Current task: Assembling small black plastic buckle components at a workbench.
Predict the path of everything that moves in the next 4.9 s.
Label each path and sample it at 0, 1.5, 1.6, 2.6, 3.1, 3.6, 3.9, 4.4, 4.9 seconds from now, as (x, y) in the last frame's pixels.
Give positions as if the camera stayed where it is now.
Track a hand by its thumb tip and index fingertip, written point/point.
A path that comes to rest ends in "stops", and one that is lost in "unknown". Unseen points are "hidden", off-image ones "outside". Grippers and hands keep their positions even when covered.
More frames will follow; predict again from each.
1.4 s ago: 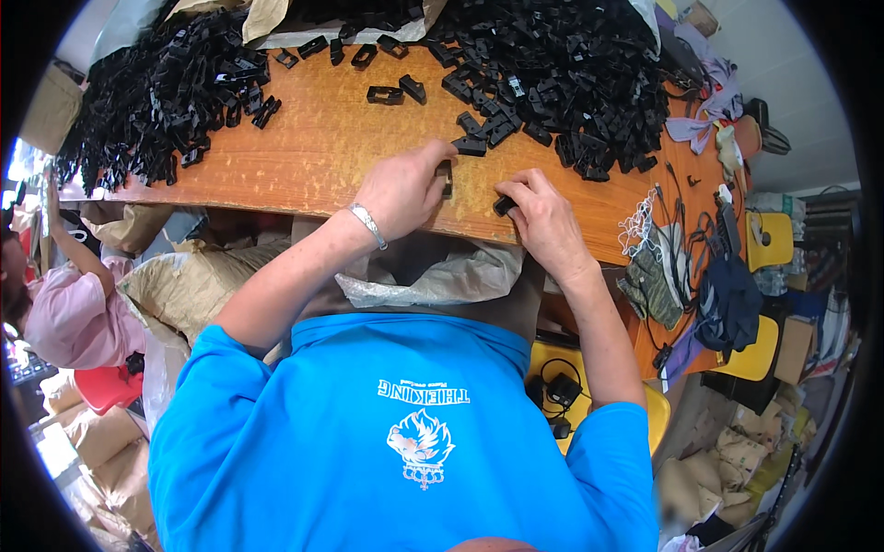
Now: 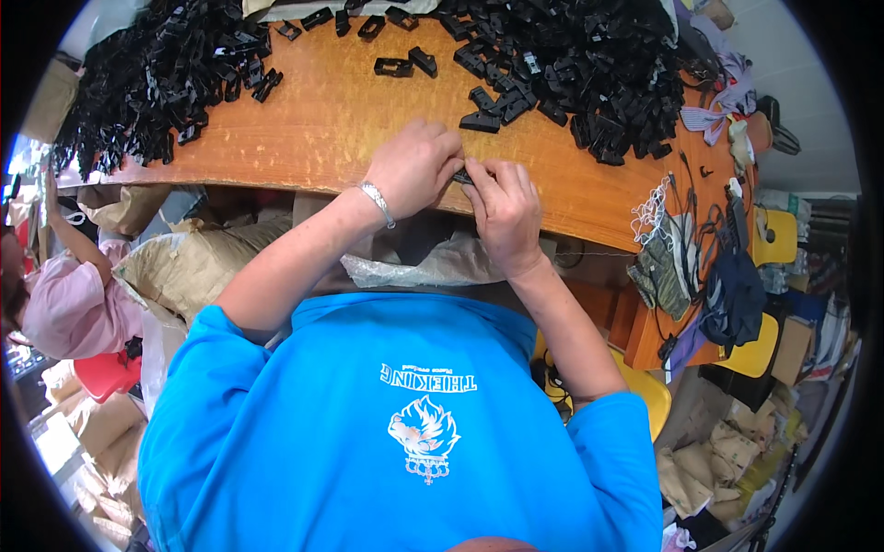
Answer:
black plastic buckle frame: (460, 174) (480, 155) (479, 157) (482, 156) (475, 151) (479, 159) (453, 197) hidden hidden
black plastic buckle insert: (467, 177) (495, 151) (493, 151) (513, 150) (487, 151) (484, 159) (456, 198) hidden hidden
black plastic buckle frame: (479, 123) (479, 123) (479, 123) (479, 123) (479, 123) (479, 123) (479, 123) (502, 122) (491, 150)
black plastic buckle insert: hidden hidden hidden hidden hidden hidden hidden (605, 157) (531, 155)
left hand: (455, 164)/(448, 160) (489, 137)/(490, 127) (487, 136)/(487, 129) (469, 164)/(483, 136) (464, 158)/(466, 135) (471, 146)/(460, 143) (462, 158)/(464, 147) (472, 130)/(469, 119) (478, 164)/(483, 138)
right hand: (470, 188)/(470, 165) (499, 141)/(491, 140) (496, 146)/(493, 140) (509, 164)/(519, 150) (488, 162)/(493, 145) (484, 165)/(490, 154) (463, 211)/(469, 192) (602, 177)/(609, 162) (529, 165)/(535, 153)

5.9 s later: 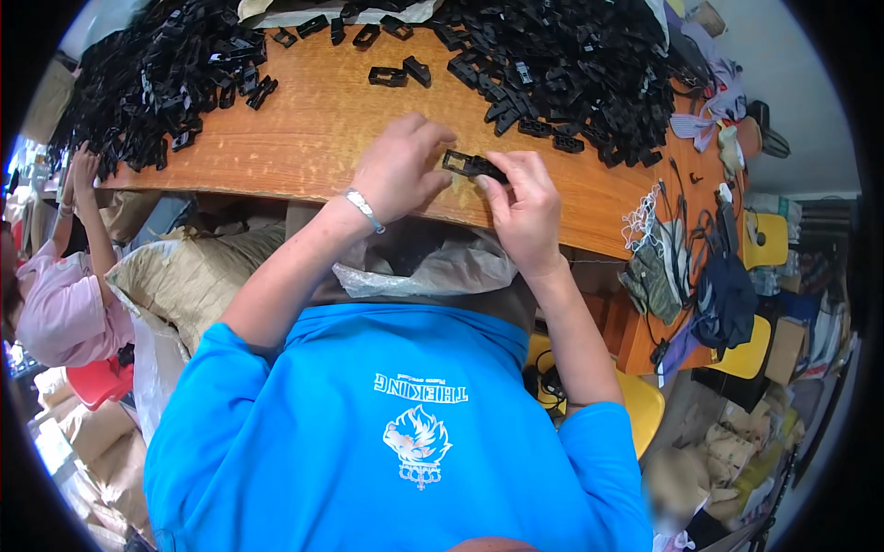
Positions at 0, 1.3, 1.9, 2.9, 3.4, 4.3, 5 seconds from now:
black plastic buckle insert: (488, 170) (460, 167) hidden hidden hidden hidden hidden
black plastic buckle frame: (417, 70) (417, 70) (430, 78) (448, 143) (452, 152) hidden hidden
black plastic buckle frame: (388, 76) (388, 76) (388, 76) (388, 76) (388, 76) (439, 116) (475, 139)
left hand: (448, 170)/(447, 145) (447, 155)/(435, 150) (425, 87)/(434, 68) (449, 157)/(449, 134) (448, 144)/(442, 134) (430, 128)/(440, 107) (476, 153)/(485, 120)
right hand: (484, 179)/(490, 157) (463, 177)/(464, 154) (450, 248)/(449, 233) (467, 154)/(467, 134) (465, 162)/(458, 142) (517, 149)/(513, 139) (478, 135)/(487, 141)

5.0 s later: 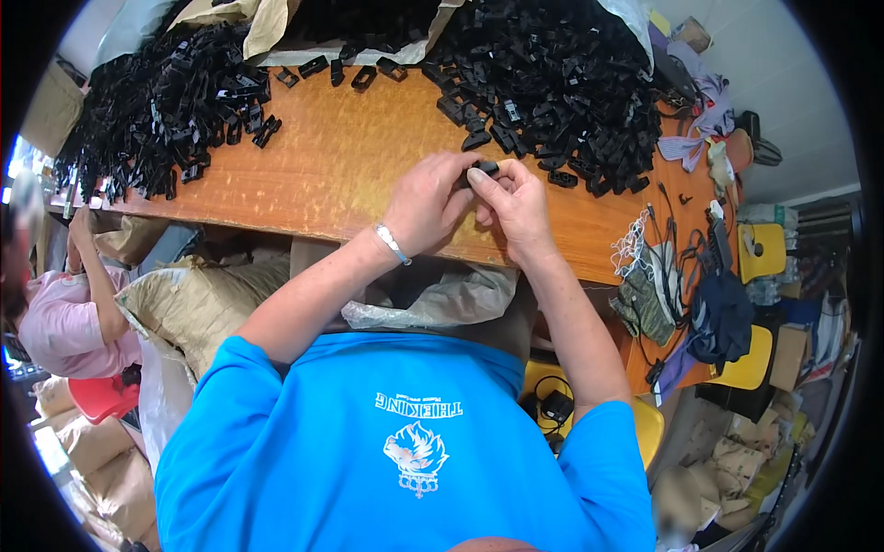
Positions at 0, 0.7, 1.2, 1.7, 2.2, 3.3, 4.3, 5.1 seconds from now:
black plastic buckle frame: (467, 178) (457, 178) (458, 183) (434, 242) (436, 242) (436, 242) hidden hidden
black plastic buckle insert: (485, 168) (474, 176) (462, 183) (435, 242) (437, 242) (437, 242) hidden hidden
black plastic buckle frame: (475, 141) (475, 141) (475, 141) (475, 141) (455, 146) (447, 166) hidden hidden
black plastic buckle insert: hidden hidden hidden hidden (489, 142) (459, 165) hidden hidden
black plastic buckle frame: hidden hidden hidden hidden hidden hidden (474, 125) (457, 147)
left hand: (469, 190)/(476, 159) (448, 188)/(448, 159) (449, 182)/(448, 174) (439, 143)/(441, 128) (447, 140)/(445, 130) (441, 174)/(439, 157) (479, 143)/(476, 113) (459, 152)/(463, 135)
right hand: (469, 174)/(479, 179) (475, 183)/(477, 165) (466, 193)/(463, 172) (449, 222)/(453, 208) (484, 148)/(492, 139) (463, 173)/(462, 158) (445, 246)/(445, 228) (476, 158)/(482, 142)

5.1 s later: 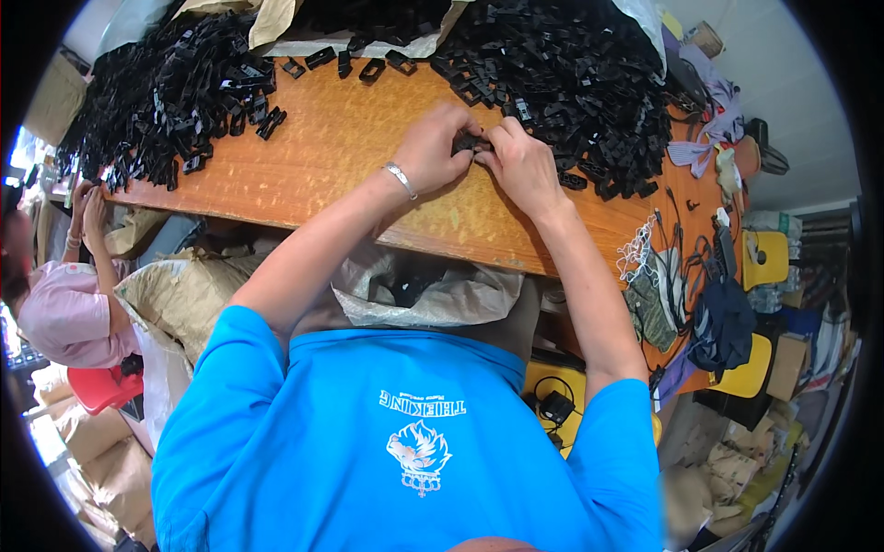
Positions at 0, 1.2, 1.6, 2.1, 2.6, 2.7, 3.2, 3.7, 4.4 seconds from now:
black plastic buckle frame: (464, 144) (471, 179) (467, 182) (463, 182) (455, 178) (455, 179) (460, 176) (455, 207) (454, 210)
black plastic buckle insert: hidden (509, 130) (520, 131) (479, 171) (469, 176) (470, 174) (470, 175) (457, 207) (455, 210)
left hand: (466, 149)/(471, 131) (464, 189)/(471, 167) (456, 178)/(458, 149) (465, 183)/(463, 157) (446, 185)/(446, 168) (446, 185)/(445, 169) (449, 181)/(447, 169) (447, 191)/(443, 178) (461, 164)/(470, 145)
right hand: (484, 156)/(490, 139) (515, 139)/(513, 129) (512, 136)/(518, 120) (477, 183)/(481, 163) (467, 188)/(471, 168) (469, 187)/(473, 168) (471, 186)/(472, 166) (481, 195)/(485, 183) (514, 161)/(520, 164)

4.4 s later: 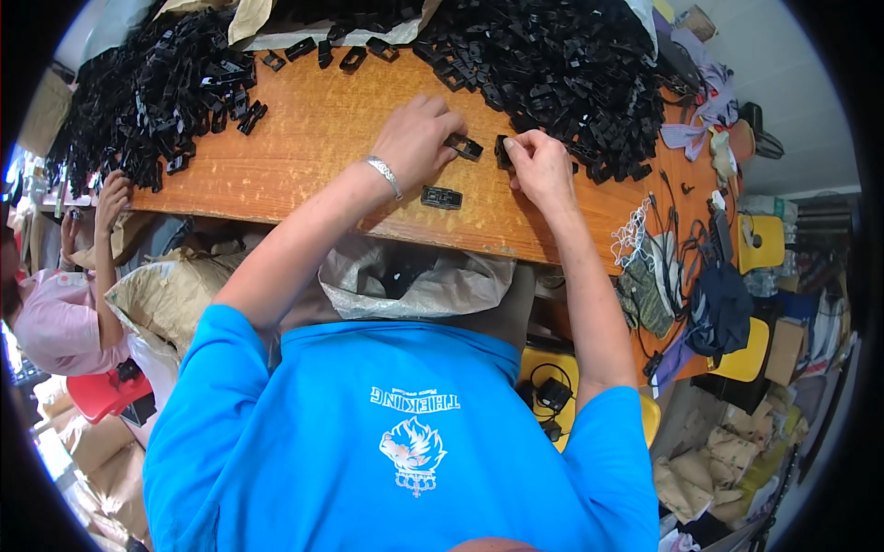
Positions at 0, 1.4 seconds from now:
black plastic buckle insert: (503, 152) (470, 155)
left hand: (448, 150)/(457, 130) (449, 147)/(438, 139)
right hand: (503, 145)/(509, 149) (461, 169)/(463, 149)

